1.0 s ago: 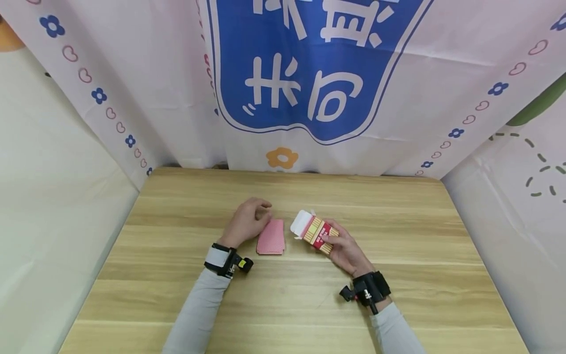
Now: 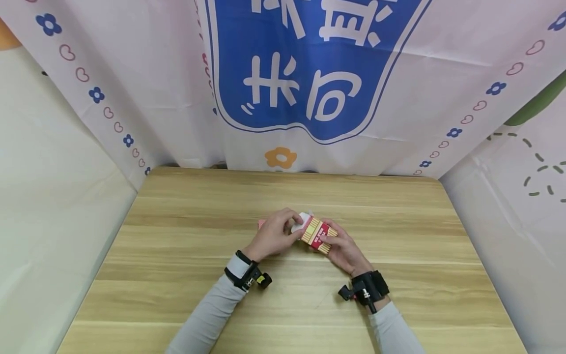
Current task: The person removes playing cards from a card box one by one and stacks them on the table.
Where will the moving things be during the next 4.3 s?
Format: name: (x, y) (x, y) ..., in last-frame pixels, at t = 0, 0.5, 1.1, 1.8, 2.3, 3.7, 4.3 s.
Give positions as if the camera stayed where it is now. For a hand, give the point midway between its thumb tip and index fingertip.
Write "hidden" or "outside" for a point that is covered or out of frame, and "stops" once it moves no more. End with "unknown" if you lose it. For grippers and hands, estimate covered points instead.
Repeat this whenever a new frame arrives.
pink-backed playing card: hidden (303, 223) (290, 212) (269, 228) (269, 235) (271, 243) (271, 243)
left hand: (295, 228) (289, 224) (268, 206) (258, 213) (260, 220) (284, 217) (293, 230)

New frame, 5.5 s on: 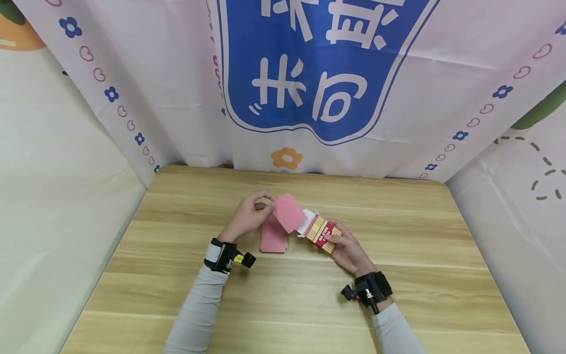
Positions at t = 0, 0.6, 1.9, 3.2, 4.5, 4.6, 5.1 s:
pink-backed playing card: (288, 212) (273, 226) (275, 234) hidden (275, 240) stops
pink-backed playing card: hidden hidden hidden hidden (305, 216) (302, 215) (284, 212)
left hand: (269, 204) (263, 211) (264, 220) (301, 228) (283, 211) (279, 209) (268, 201)

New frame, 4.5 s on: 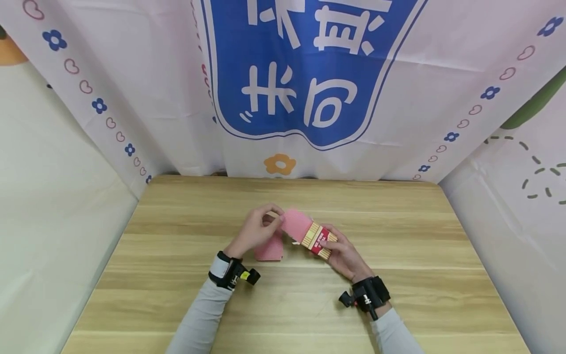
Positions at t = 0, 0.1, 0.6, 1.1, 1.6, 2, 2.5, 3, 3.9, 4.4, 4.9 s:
pink-backed playing card: (297, 224) (295, 223) (276, 220) (270, 236) (270, 244) (273, 247) (273, 247) (273, 247) (273, 247) (273, 247) hidden
pink-backed playing card: hidden hidden hidden hidden hidden hidden hidden hidden (300, 227) (284, 220) (270, 231)
left hand: (277, 218) (273, 215) (261, 208) (260, 219) (262, 227) (261, 226) (287, 222) (295, 232) (282, 223) (267, 209) (259, 216)

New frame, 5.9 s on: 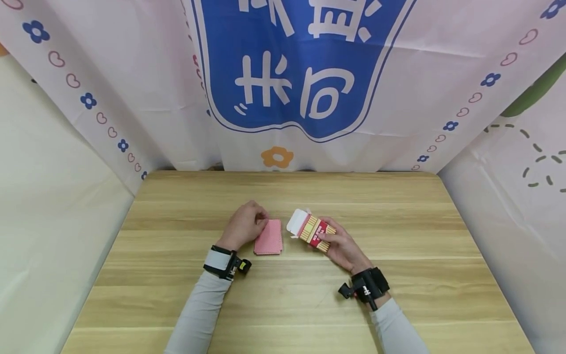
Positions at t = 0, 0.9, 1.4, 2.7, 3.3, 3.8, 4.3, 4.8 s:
pink-backed playing card: hidden hidden hidden (290, 220) (267, 222) (265, 232) (266, 236) (267, 237)
left hand: (260, 220) (284, 217) (292, 226) (274, 209) (258, 204) (260, 216) (261, 220) (262, 221)

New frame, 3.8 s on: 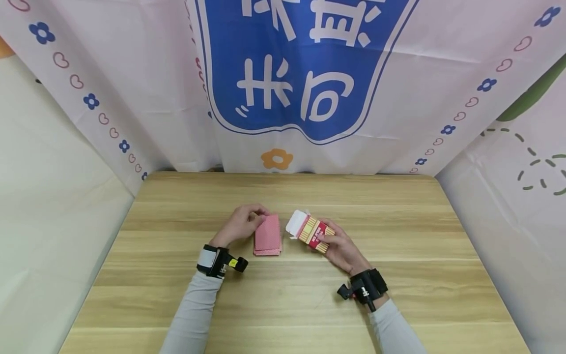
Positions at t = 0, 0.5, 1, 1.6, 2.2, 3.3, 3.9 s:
pink-backed playing card: (267, 232) (267, 236) (268, 237) (271, 246) stops
pink-backed playing card: hidden hidden hidden hidden hidden (300, 224) (289, 218)
left hand: (260, 217) (261, 221) (262, 222) (263, 218) (286, 221) (289, 224) (270, 210)

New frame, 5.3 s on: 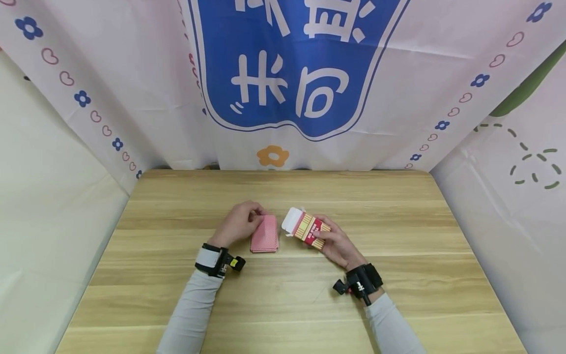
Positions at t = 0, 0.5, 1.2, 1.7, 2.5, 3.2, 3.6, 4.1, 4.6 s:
pink-backed playing card: hidden hidden hidden hidden hidden (298, 220) (290, 216) (269, 217) (264, 228)
left hand: (257, 217) (258, 219) (260, 212) (279, 219) (289, 226) (286, 222) (272, 212) (254, 205) (255, 213)

